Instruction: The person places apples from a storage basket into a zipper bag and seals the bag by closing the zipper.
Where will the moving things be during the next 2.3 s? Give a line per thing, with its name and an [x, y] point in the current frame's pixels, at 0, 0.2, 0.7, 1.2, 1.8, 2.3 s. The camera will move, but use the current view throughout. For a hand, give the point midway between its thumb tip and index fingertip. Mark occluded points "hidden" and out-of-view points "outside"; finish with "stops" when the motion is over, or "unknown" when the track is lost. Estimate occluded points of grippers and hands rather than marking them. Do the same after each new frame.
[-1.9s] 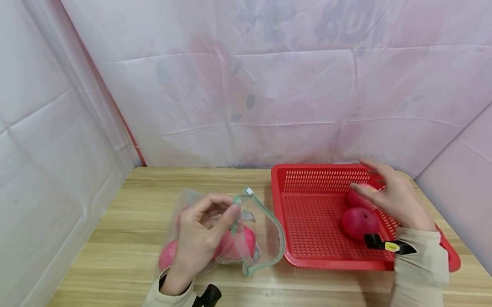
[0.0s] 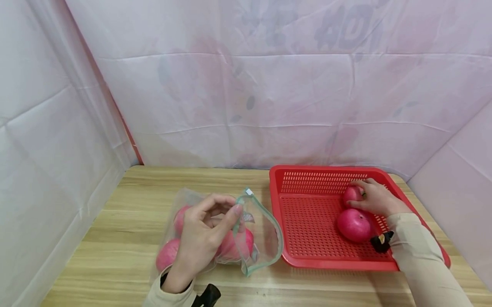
right hand: [360, 197] [360, 197] [359, 197] [356, 195] [355, 188] unknown

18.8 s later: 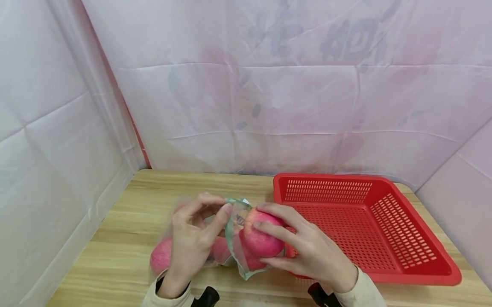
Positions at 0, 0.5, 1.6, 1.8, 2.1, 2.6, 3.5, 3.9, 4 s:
clear zipper bag with green seal: [222, 238] [223, 238] [223, 237] [223, 238] [223, 248] [225, 256] [248, 252] [266, 254] hidden
red apple: [220, 250] [220, 250] [220, 250] [220, 250] [216, 261] [215, 269] hidden hidden hidden
red apple with pale top: [251, 255] [251, 255] [251, 255] [251, 255] [251, 273] [248, 286] [246, 285] [265, 288] hidden
deep pink apple: [264, 233] [254, 232] [246, 232] [246, 232] [245, 247] [242, 254] [235, 227] [260, 229] hidden
left hand: [237, 211] [242, 213] [242, 213] [239, 214] [243, 221] [242, 221] [235, 211] [253, 230] unknown
right hand: [264, 245] [263, 243] [279, 231] [283, 226] [279, 226] [268, 247] [297, 231] [323, 212] unknown

